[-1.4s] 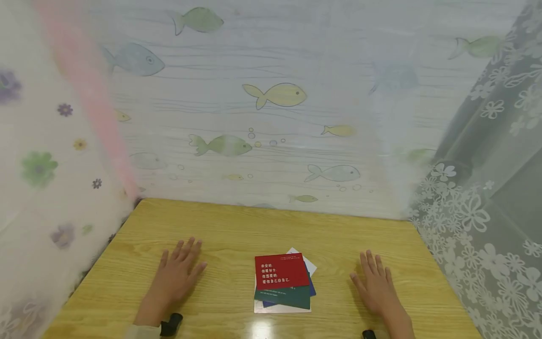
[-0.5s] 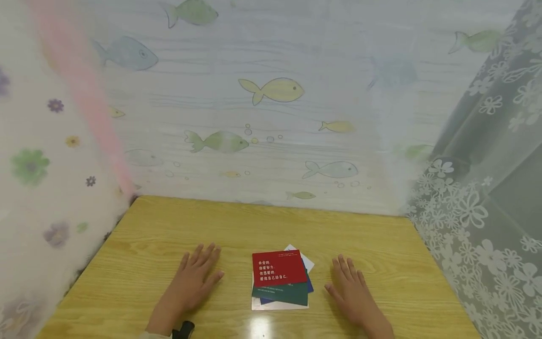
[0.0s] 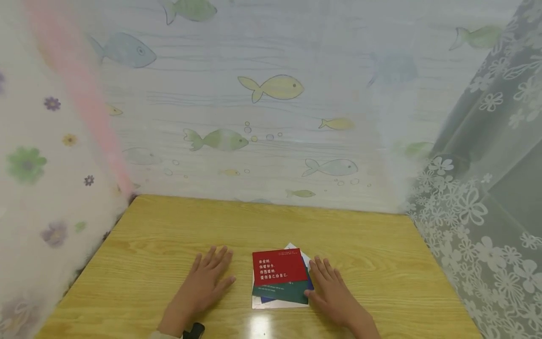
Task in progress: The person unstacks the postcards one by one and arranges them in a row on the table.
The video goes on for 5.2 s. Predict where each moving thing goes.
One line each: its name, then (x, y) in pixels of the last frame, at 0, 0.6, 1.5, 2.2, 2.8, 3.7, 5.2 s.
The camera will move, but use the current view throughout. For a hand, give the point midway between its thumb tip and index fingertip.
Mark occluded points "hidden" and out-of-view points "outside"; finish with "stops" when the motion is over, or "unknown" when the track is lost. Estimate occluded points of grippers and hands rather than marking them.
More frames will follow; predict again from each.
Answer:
red postcard: (279, 266) (279, 266) (280, 267) (279, 269) (278, 273) hidden (279, 227)
left hand: (231, 263) (244, 263) (253, 266) (255, 269) (252, 273) unknown

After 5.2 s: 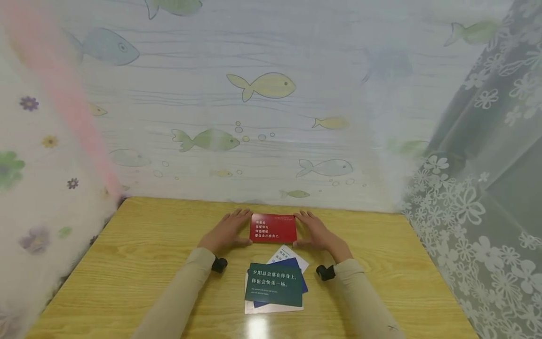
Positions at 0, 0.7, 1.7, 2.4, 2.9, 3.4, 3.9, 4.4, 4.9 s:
dark green postcard: (274, 284) (274, 284) (274, 284) (274, 284) (274, 284) (274, 284) (274, 294) stops
left hand: (250, 227) (251, 221) (251, 223) (252, 232) (254, 256) (252, 274) (251, 282) stops
right hand: (292, 229) (291, 224) (291, 224) (292, 228) (290, 261) (295, 285) (295, 288) stops

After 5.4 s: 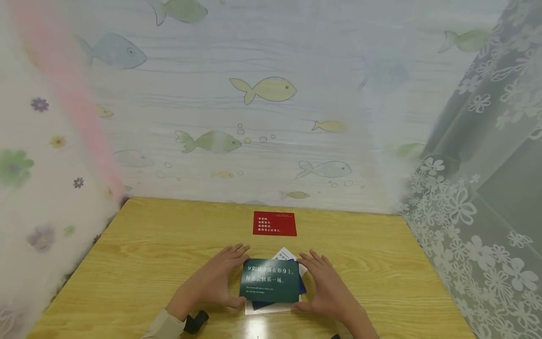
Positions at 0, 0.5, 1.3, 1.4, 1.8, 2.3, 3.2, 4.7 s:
dark green postcard: (270, 280) (269, 277) (273, 281) (273, 282) (274, 284) (278, 285) (299, 276) (316, 231)
left hand: (247, 279) (245, 276) (249, 279) (248, 279) (249, 281) (251, 284) (274, 275) (297, 229)
right hand: (292, 283) (292, 279) (297, 283) (297, 284) (298, 286) (300, 286) (319, 277) (333, 232)

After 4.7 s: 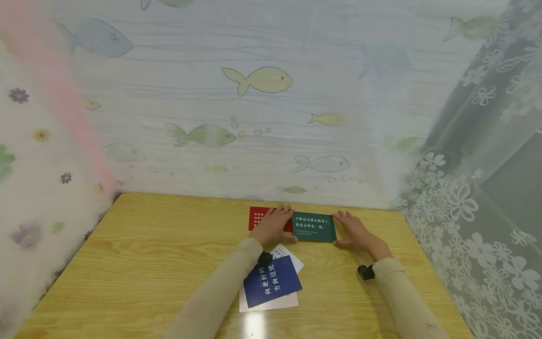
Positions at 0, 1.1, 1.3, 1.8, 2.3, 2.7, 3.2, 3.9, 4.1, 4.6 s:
left hand: (294, 225) (293, 221) (293, 221) (292, 221) (293, 220) (287, 228) (266, 261) (243, 287) stops
right hand: (331, 228) (328, 223) (328, 223) (329, 223) (329, 222) (317, 238) (291, 279) (288, 280) (288, 282) (291, 286)

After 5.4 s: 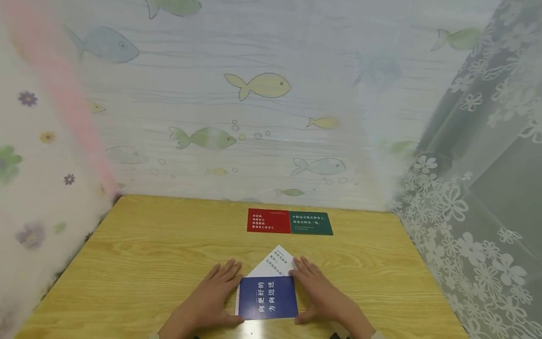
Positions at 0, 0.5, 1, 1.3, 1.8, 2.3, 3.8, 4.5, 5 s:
blue postcard: (268, 297) (267, 297) (264, 288) (261, 287) (256, 286) (253, 283) (228, 257) (222, 235) (222, 222)
left hand: (242, 297) (241, 297) (237, 289) (233, 288) (227, 287) (225, 283) (203, 258) (198, 235) (200, 222)
right hand: (290, 297) (289, 298) (287, 289) (284, 287) (280, 285) (277, 282) (250, 256) (242, 234) (240, 224)

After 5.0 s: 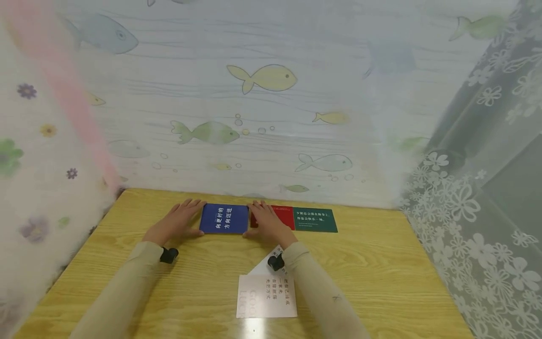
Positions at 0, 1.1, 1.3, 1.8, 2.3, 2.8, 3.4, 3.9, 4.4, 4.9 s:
left hand: (203, 218) (209, 213) (208, 214) (208, 214) (207, 214) (215, 223) (237, 280) (240, 293) stops
right hand: (243, 220) (246, 216) (246, 216) (246, 216) (246, 216) (245, 221) (270, 270) (286, 295) (285, 297) (287, 300)

